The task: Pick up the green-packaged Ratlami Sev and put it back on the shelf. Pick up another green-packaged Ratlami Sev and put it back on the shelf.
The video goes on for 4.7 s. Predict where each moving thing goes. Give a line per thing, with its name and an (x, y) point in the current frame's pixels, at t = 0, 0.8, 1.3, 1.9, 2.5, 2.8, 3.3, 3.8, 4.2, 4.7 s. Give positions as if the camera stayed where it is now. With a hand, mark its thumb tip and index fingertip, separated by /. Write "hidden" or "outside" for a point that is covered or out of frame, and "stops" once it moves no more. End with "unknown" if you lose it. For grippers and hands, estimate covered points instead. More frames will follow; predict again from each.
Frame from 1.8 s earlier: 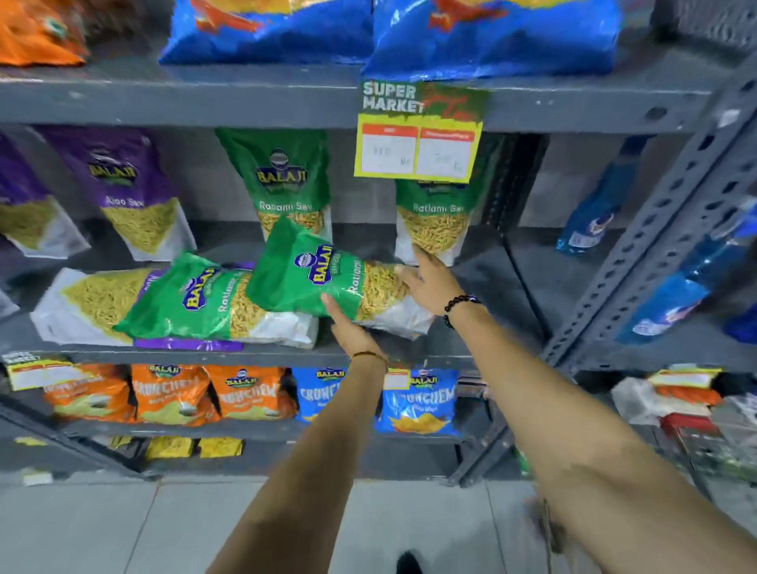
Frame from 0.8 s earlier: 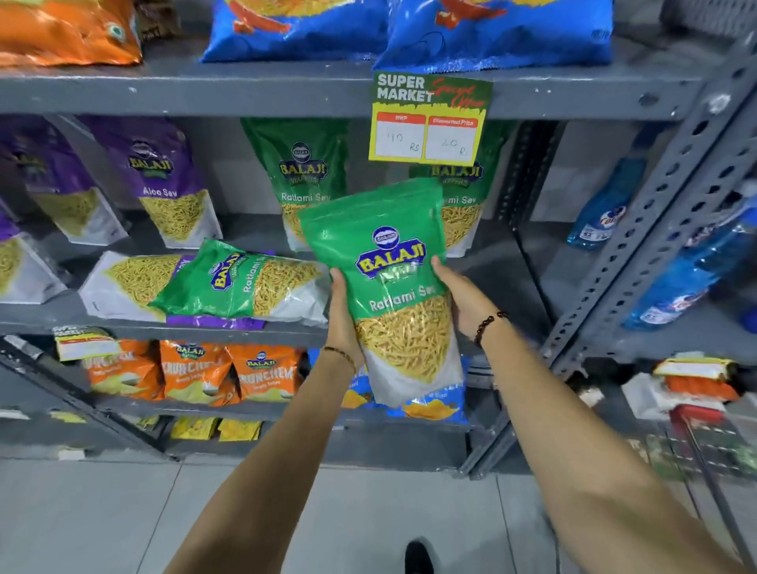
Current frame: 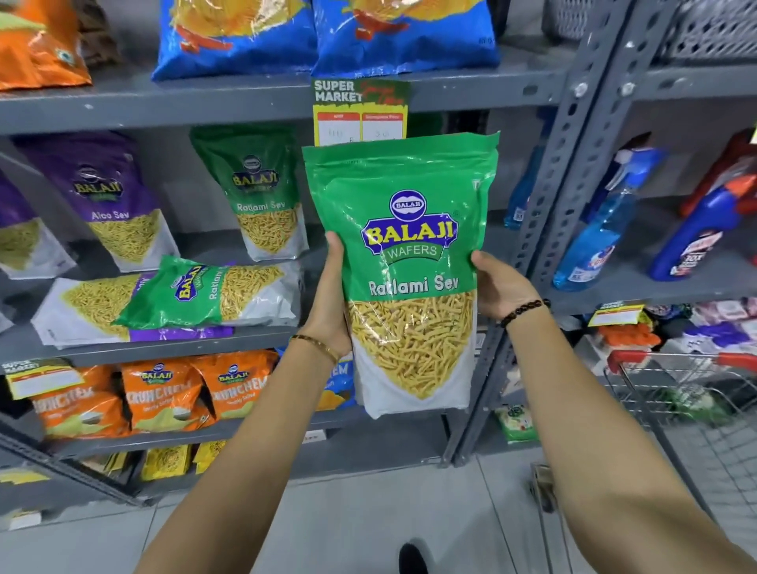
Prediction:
green Ratlami Sev pouch: (408, 272) (414, 224) stops
green Ratlami Sev pouch: (213, 295) (213, 295) (213, 295) (209, 295) (223, 296) (226, 292) (207, 280) (116, 271) (180, 262) (247, 224)
left hand: (336, 235)/(392, 240) (374, 207)/(386, 209) (343, 239)/(354, 245) (208, 302)/(238, 322) (195, 299)/(223, 319) (197, 298)/(225, 319) (179, 280)/(213, 296) (111, 263)/(147, 271) (165, 253)/(200, 262) (229, 227)/(245, 229)
right hand: (476, 266)/(450, 260) (452, 215)/(450, 215) (446, 244)/(446, 248) (277, 263)/(290, 267) (237, 262)/(255, 268) (243, 267)/(265, 266) (244, 279)/(242, 287) (188, 290)/(203, 275) (242, 269)/(254, 259) (304, 235)/(296, 233)

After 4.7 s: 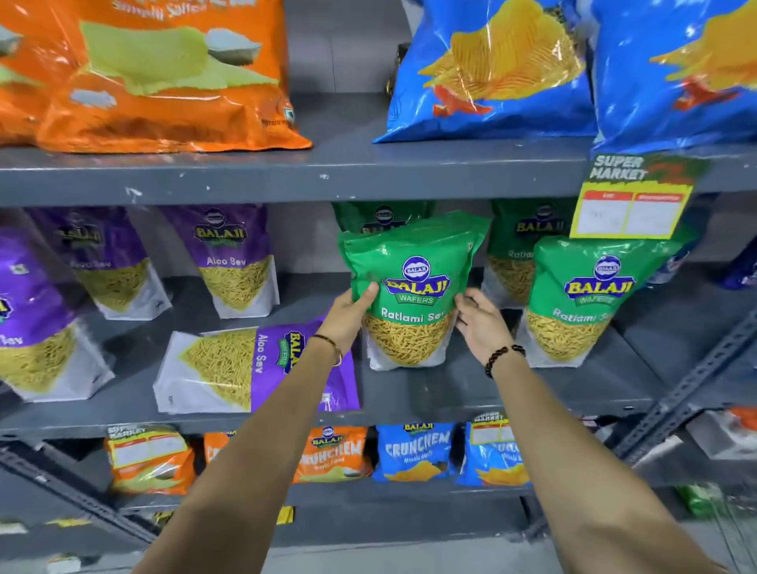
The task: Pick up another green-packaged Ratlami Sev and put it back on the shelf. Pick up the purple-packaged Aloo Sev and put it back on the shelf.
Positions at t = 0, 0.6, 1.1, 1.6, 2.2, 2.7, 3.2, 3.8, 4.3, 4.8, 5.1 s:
purple Aloo Sev pouch: (257, 369) (257, 369) (249, 372) (219, 379) (198, 365) (46, 374) (72, 362) (183, 309) (199, 308) (183, 315) (180, 314)
left hand: (377, 290)/(385, 289) (346, 304)/(343, 297) (232, 329)/(231, 335) (218, 365)/(214, 356) (180, 379)/(205, 376) (53, 428)/(144, 364) (101, 415)/(151, 357) (190, 353)/(194, 325) (198, 384)/(193, 362) (186, 388)/(183, 366) (186, 387)/(183, 364)
right hand: (452, 300)/(449, 299) (453, 320)/(455, 312) (340, 399)/(328, 389) (263, 389)/(264, 392) (246, 364)/(242, 375) (166, 381)/(187, 346) (173, 357)/(192, 335) (254, 315)/(244, 307) (232, 387)/(254, 350) (227, 390)/(254, 354) (225, 389)/(252, 356)

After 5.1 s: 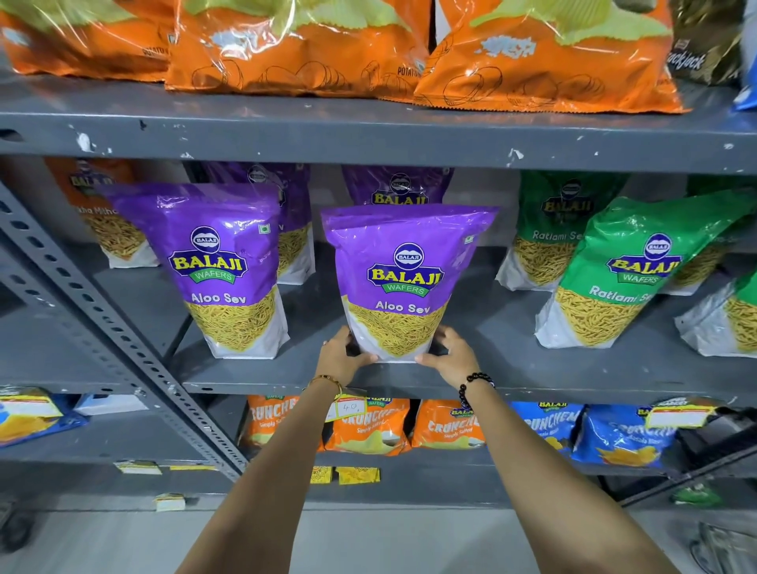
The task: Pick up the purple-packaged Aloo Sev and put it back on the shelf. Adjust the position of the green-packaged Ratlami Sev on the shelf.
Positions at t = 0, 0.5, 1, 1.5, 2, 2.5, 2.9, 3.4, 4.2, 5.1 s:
left hand: (377, 353)/(361, 331) (376, 354)/(361, 332) (327, 361)/(294, 345) (282, 347)/(196, 349) (278, 351)/(206, 349) (277, 351)/(204, 347) (277, 355)/(204, 352) (384, 388)/(337, 371) (576, 350)/(538, 329) (567, 358)/(538, 341)
right hand: (416, 358)/(430, 327) (414, 359)/(431, 328) (414, 364)/(432, 332) (413, 365)/(432, 331) (413, 368)/(432, 331) (414, 368)/(432, 330) (414, 367)/(432, 330) (482, 384)/(510, 352) (606, 351)/(621, 317) (608, 361)/(605, 339)

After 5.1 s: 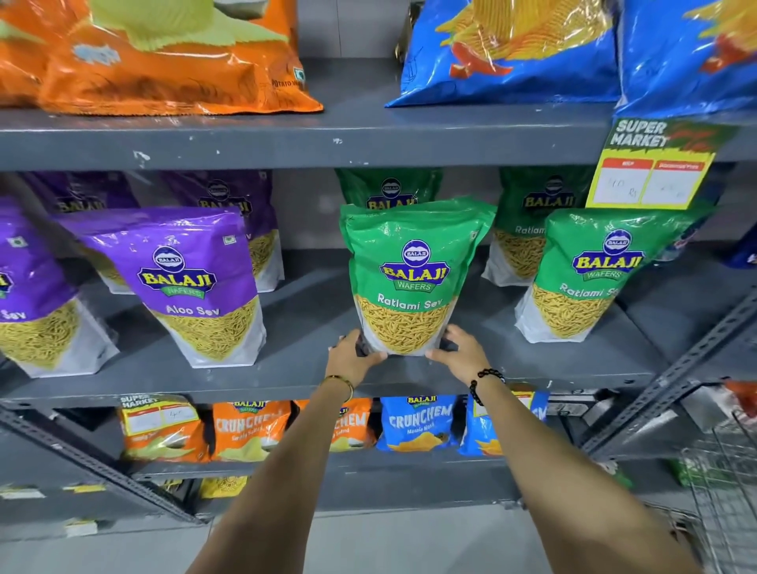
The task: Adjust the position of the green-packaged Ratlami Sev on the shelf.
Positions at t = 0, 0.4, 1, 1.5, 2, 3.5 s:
left hand: (385, 353)/(369, 337) (382, 352)/(366, 337) (375, 363)/(354, 343) (493, 379)/(469, 351) (546, 346)/(504, 316) (547, 342)/(516, 329)
right hand: (425, 354)/(432, 332) (422, 352)/(430, 332) (435, 368)/(451, 332) (556, 368)/(585, 350) (574, 336)/(588, 305) (580, 345)/(586, 314)

